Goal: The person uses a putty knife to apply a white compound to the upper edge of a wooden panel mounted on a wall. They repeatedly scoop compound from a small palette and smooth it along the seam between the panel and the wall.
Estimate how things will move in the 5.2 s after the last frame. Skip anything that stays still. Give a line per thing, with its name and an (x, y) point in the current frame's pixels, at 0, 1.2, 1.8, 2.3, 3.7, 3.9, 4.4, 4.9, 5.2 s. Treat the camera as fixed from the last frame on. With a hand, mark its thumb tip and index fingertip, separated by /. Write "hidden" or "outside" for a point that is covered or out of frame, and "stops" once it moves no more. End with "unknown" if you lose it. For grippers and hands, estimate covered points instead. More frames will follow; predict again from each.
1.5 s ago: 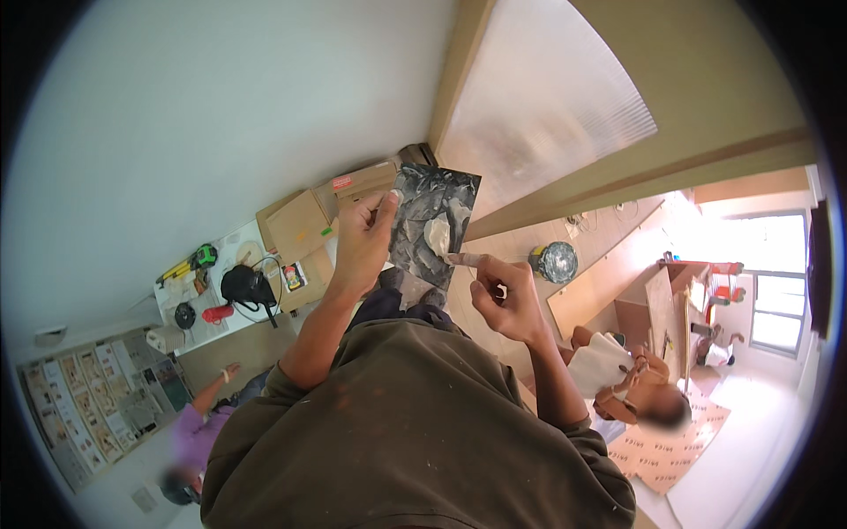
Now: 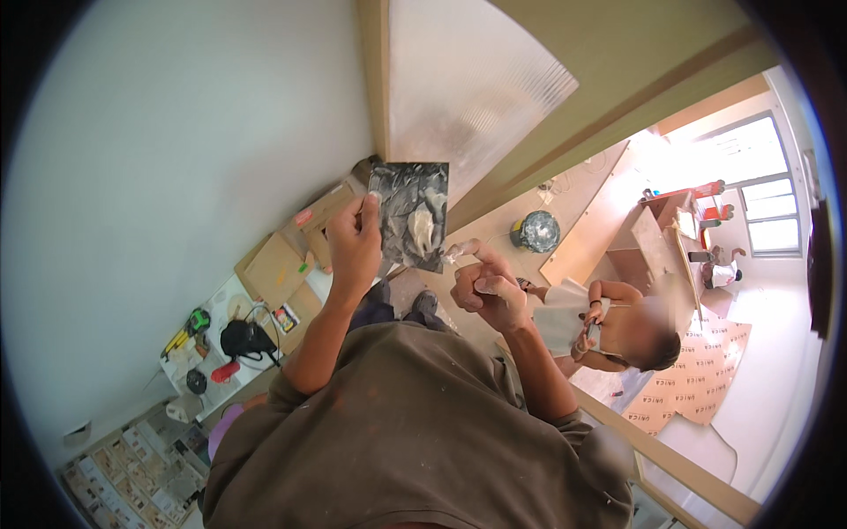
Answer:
dark putty-smeared rectangular palette: (409, 216) (430, 202) (427, 203) (432, 201) (428, 197) (430, 202) (447, 198) (474, 231) (460, 214)
left hand: (373, 195)/(370, 226) (397, 184)/(394, 211) (392, 186)/(393, 203) (394, 185)/(401, 193) (393, 180)/(395, 194) (398, 182)/(398, 202) (410, 174)/(405, 194) (439, 182)/(442, 209) (426, 169)/(423, 200)

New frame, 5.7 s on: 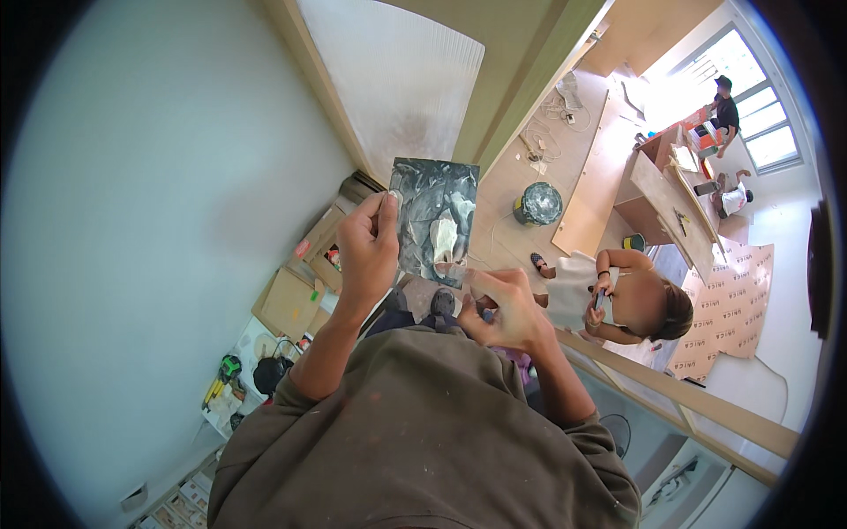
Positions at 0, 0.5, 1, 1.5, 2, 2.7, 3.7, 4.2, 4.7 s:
dark putty-smeared rectangular palette: (433, 220) (424, 224) (430, 223) (431, 220) (423, 217) (421, 224) (419, 232) (433, 218) (461, 227)
left hand: (391, 196)/(395, 225) (380, 209)/(379, 233) (381, 218)/(390, 239) (386, 214)/(395, 222) (381, 216)/(389, 216) (376, 213)/(386, 225) (375, 224)/(386, 236) (389, 212)/(396, 227) (418, 207)/(420, 231)
right hand: (471, 302)/(447, 270) (526, 158)/(529, 91) unknown

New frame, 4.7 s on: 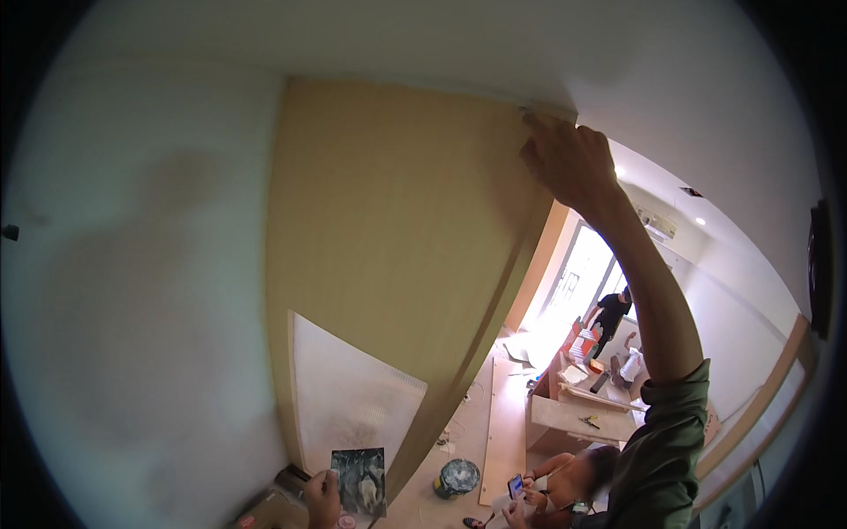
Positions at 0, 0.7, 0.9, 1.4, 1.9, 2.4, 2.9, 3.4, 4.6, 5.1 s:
right hand: (541, 144)/(535, 121) (529, 132)/(519, 100) (532, 132)/(517, 112) (542, 147)/(537, 102) (533, 126)/(514, 97) (556, 143)/(548, 121) (515, 125)/(509, 99) (546, 127)/(548, 99) (493, 172)/(488, 135) (481, 248)/(467, 204)

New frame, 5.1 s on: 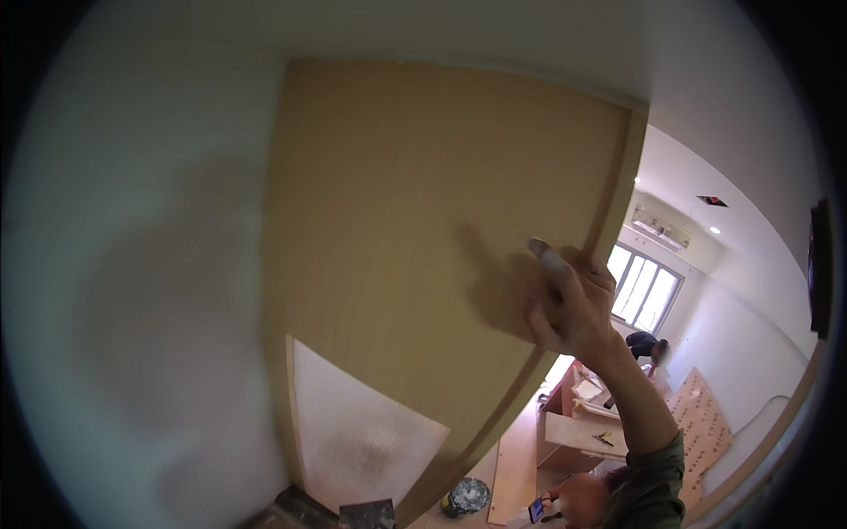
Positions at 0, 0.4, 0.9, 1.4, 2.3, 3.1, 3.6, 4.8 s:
dark putty-smeared rectangular palette: (368, 517) (359, 507) (349, 495) (353, 505) (376, 501) (362, 500) (358, 498) (347, 511)
left hand: (345, 520)/outside (336, 514)/(344, 516) (326, 510)/(337, 513) (327, 512)/(336, 515) (331, 487)/(345, 491) (324, 482)/(330, 501) (324, 486)/(327, 506) (315, 505)/(324, 518)
right hand: (547, 290)/(540, 238) (557, 283)/(554, 230) (529, 227)/(497, 167) (462, 91)/(448, 63) (466, 497)/(419, 474) outside/(384, 509) outside (476, 59)/(473, 49)

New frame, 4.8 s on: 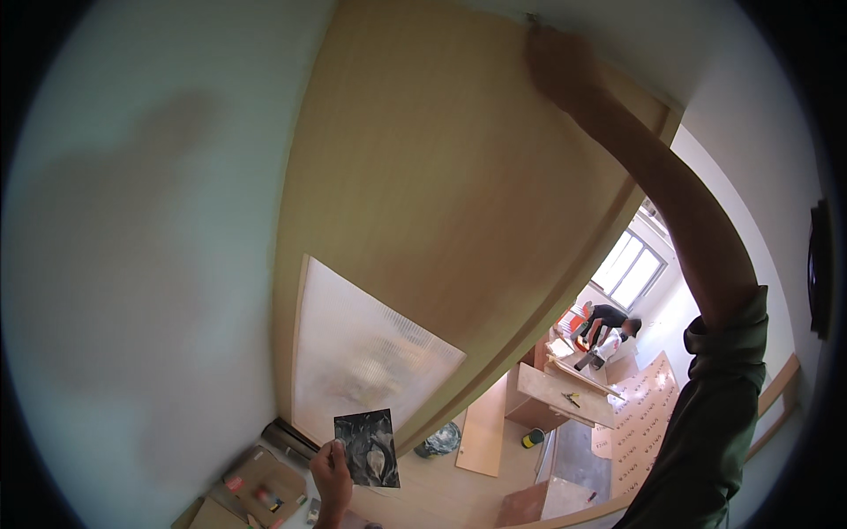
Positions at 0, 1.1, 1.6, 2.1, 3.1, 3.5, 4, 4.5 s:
right hand: (540, 54)/(537, 43) (571, 75)/(564, 39) (541, 58)/(527, 25) (568, 72)/(554, 40) (565, 94)/(553, 57) (541, 64)/(534, 30) (552, 61)/(509, 22) (578, 62)/(545, 25)

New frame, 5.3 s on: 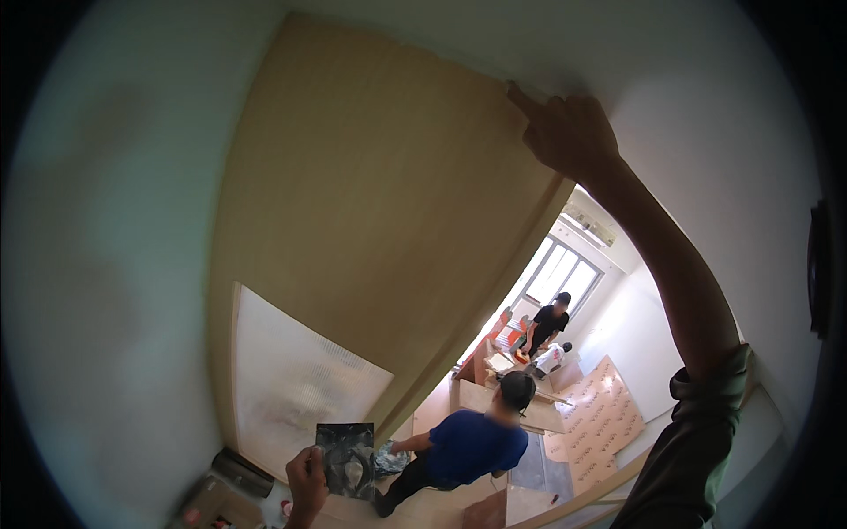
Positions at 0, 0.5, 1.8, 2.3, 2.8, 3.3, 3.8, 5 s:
dark putty-smeared rectangular palette: (345, 459) (347, 462) (347, 465) (342, 463) (344, 463) (346, 467) (347, 467) (322, 457)
left hand: (317, 450)/(322, 462) (319, 455)/(324, 471) (315, 467)/(321, 484) (313, 457)/(317, 478) (313, 460)/(318, 479) (314, 465)/(320, 484) (318, 472)/(317, 476) (311, 488)/(319, 496)
right hand: (533, 123)/(507, 84) (481, 83)/(463, 51) (509, 105)/(505, 79) (580, 148)/(575, 120) (573, 146)/(575, 127) (552, 143)/(551, 115) (495, 72)/(491, 52) (595, 241)/(606, 215)

